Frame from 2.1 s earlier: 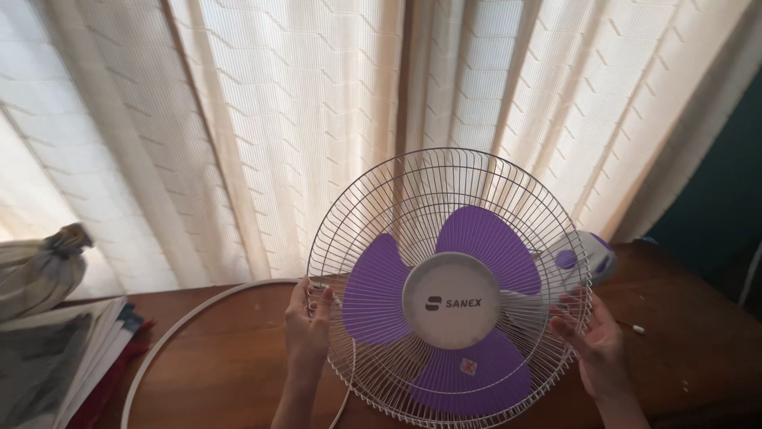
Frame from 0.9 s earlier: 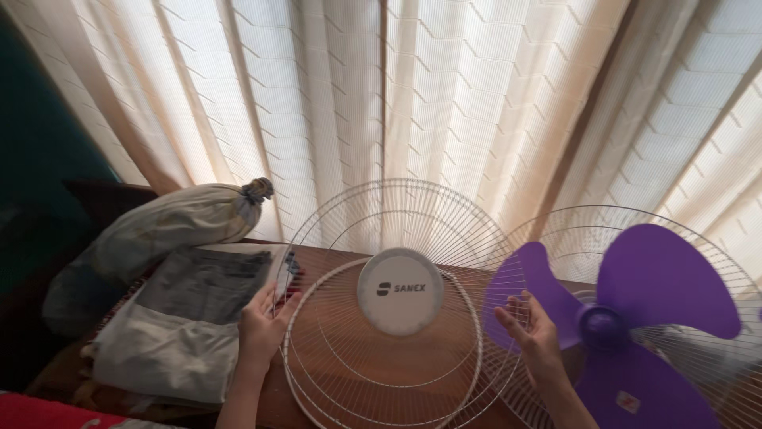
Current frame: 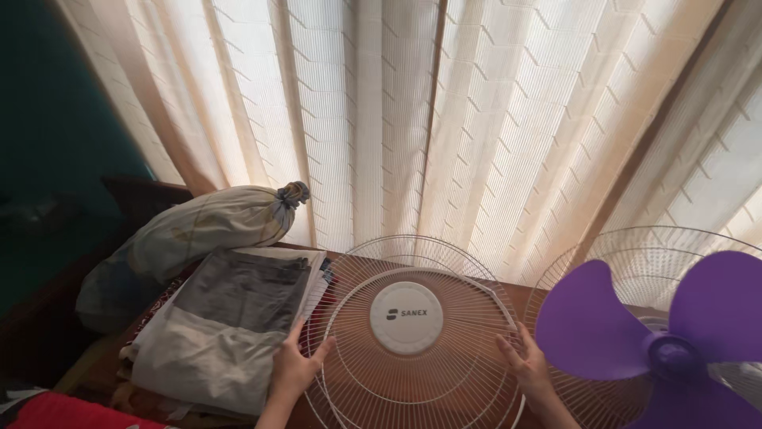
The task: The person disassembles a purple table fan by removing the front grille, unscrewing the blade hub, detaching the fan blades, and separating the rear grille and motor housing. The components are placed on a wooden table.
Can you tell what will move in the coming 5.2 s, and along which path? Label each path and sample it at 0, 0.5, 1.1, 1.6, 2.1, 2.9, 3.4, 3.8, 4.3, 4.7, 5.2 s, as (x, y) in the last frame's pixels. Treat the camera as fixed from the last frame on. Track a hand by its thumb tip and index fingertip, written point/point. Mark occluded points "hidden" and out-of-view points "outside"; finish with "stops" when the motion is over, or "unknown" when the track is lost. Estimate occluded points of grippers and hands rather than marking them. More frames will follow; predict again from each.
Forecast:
white wire front grille with SANEX badge: (407, 324) (416, 329) (412, 333) (403, 327) (437, 276) (402, 345) (398, 342) (397, 332) (480, 273) stops
left hand: (334, 339)/(299, 319) (348, 341)/(314, 321) (348, 339)/(320, 321) (336, 333)/(311, 319) (345, 272)/(364, 266) (307, 338)/(300, 325) (301, 350)/(285, 331) (350, 318)/(334, 296) (568, 333)/(565, 315) (633, 363)/(629, 326) (651, 383)/(626, 334)
right hand: (499, 340)/(519, 327) (506, 343)/(527, 334) (497, 348)/(514, 345) (497, 344)/(511, 327) (501, 319)/(514, 275) outside (476, 398)/(492, 366) (527, 379)/(561, 341) (704, 411)/outside (703, 415)/(753, 385) (759, 385)/(745, 352)

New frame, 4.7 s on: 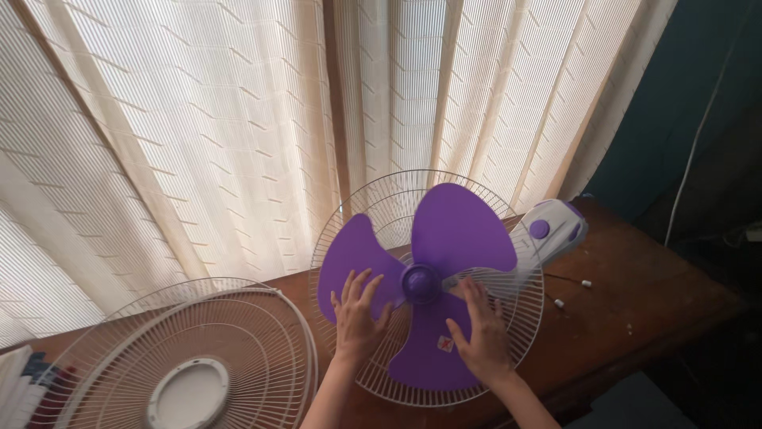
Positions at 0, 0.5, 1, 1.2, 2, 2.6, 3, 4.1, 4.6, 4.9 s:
left hand: (390, 307)/(379, 275) (414, 313)/(386, 279) (391, 282)/(397, 284) (391, 283)/(396, 285) (391, 281)/(394, 284) (394, 283)/(397, 294) (394, 284)/(397, 286) stops
right hand: (448, 322)/(467, 281) (471, 278)/(456, 257) (414, 288)/(438, 290) (404, 284)/(435, 291) (404, 281)/(431, 289) (412, 289)/(439, 278) (402, 276)/(433, 285) (407, 273)/(435, 286) stops

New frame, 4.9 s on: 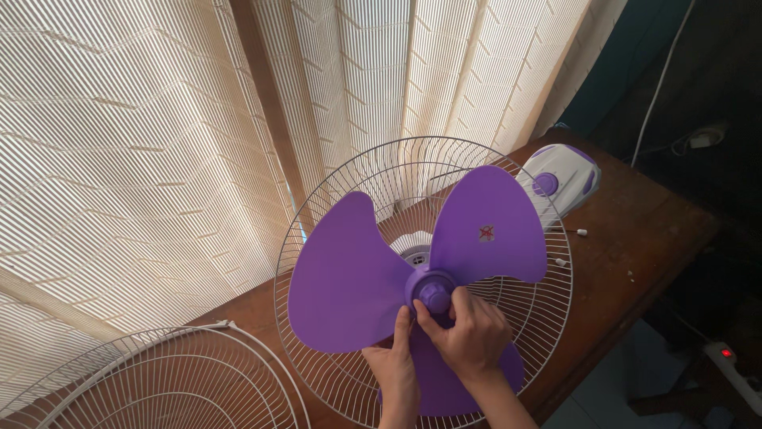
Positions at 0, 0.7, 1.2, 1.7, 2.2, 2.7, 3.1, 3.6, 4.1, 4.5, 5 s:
left hand: (402, 312)/(394, 306) (403, 312)/(391, 303) (405, 314)/(392, 305) (403, 317)/(398, 308) (414, 310)/(412, 298) (411, 318)/(409, 302) (412, 306)/(409, 295) (411, 309)/(406, 294) (411, 314)/(403, 297) stops
right hand: (418, 302)/(455, 316) (409, 296)/(449, 309) (414, 307)/(453, 292) (413, 314)/(444, 289) (420, 284)/(454, 304) (439, 323)/(421, 291) (418, 297)/(452, 288) (438, 304)/(427, 290) (442, 314)/(434, 276) (428, 309)/(462, 299) (425, 318)/(452, 300)

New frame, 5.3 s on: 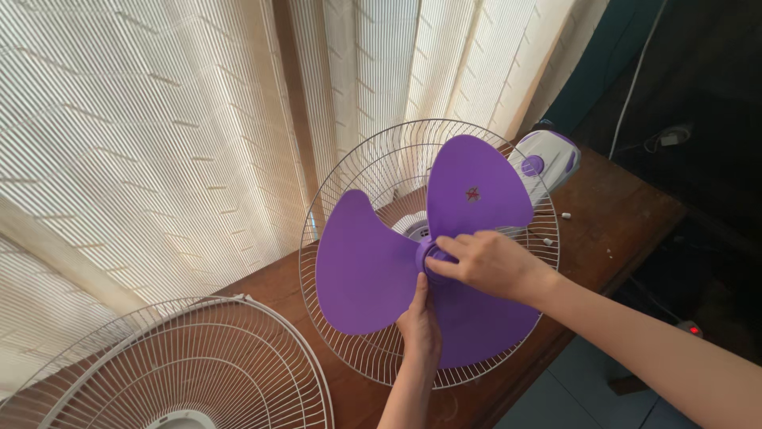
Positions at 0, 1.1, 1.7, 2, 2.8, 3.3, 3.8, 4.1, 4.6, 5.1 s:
purple blade hub cap: (437, 259) (446, 256) (445, 258) (448, 258) (448, 261) (446, 262) (449, 263) (448, 264) (463, 256) (484, 255)
right hand: (454, 269)/(438, 251) (452, 271)/(436, 254) (450, 274)/(443, 256) (458, 276)/(443, 247) (455, 274)/(447, 259) (445, 280)/(440, 261) (464, 269)/(445, 253) (462, 279)/(474, 252) (458, 270)/(459, 247) (495, 260)/(485, 242)

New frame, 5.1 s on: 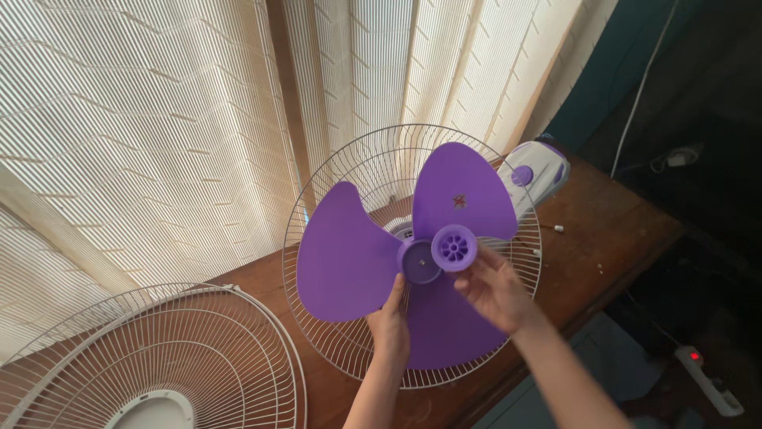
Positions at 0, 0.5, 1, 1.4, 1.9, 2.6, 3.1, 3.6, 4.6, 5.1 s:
purple blade hub cap: (454, 248) (445, 273) (326, 351) (179, 417) outside outside stops
left hand: (398, 277)/(387, 269) (406, 337)/(398, 327) (317, 400)/(313, 392) outside outside (257, 375)/(248, 351) (390, 272)/(386, 257) (387, 276)/(392, 267) (454, 319)/(428, 308) (399, 243)/(399, 245)
right hand: (470, 256)/(461, 238) (461, 278)/(450, 278) (340, 346)/(319, 334) outside/(163, 410) outside/(158, 424) (266, 367)/(245, 341) (472, 261)/(475, 236) (474, 244)/(473, 235) (501, 271)/(499, 255) (482, 199)/(488, 177)

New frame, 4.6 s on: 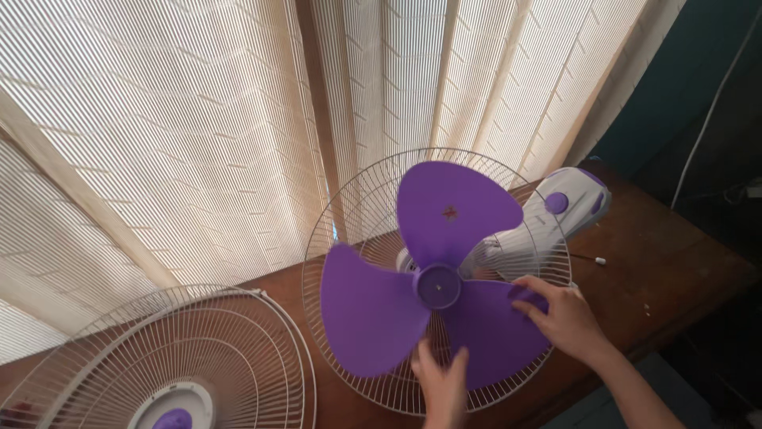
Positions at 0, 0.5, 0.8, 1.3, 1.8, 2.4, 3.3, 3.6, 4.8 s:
purple three-blade fan propeller: (438, 286) (435, 279) (439, 283) (437, 285) (441, 287) (442, 287) (428, 281) (423, 284) (425, 294)
left hand: (459, 348)/(435, 333) (408, 266)/(409, 267) (409, 276)/(410, 279) (413, 300)/(406, 296) (420, 309)/(414, 306) (423, 311)/(417, 307) (318, 257)/(325, 259) (317, 255)/(321, 256) (324, 262)/(327, 261)
right hand: (511, 304)/(511, 286) (493, 229)/(500, 207) (458, 319)/(474, 315) (455, 300)/(452, 284) (443, 295)/(456, 286) (442, 294)/(457, 285) (413, 307)/(440, 262) (423, 314)/(421, 264) (459, 273)/(482, 280)

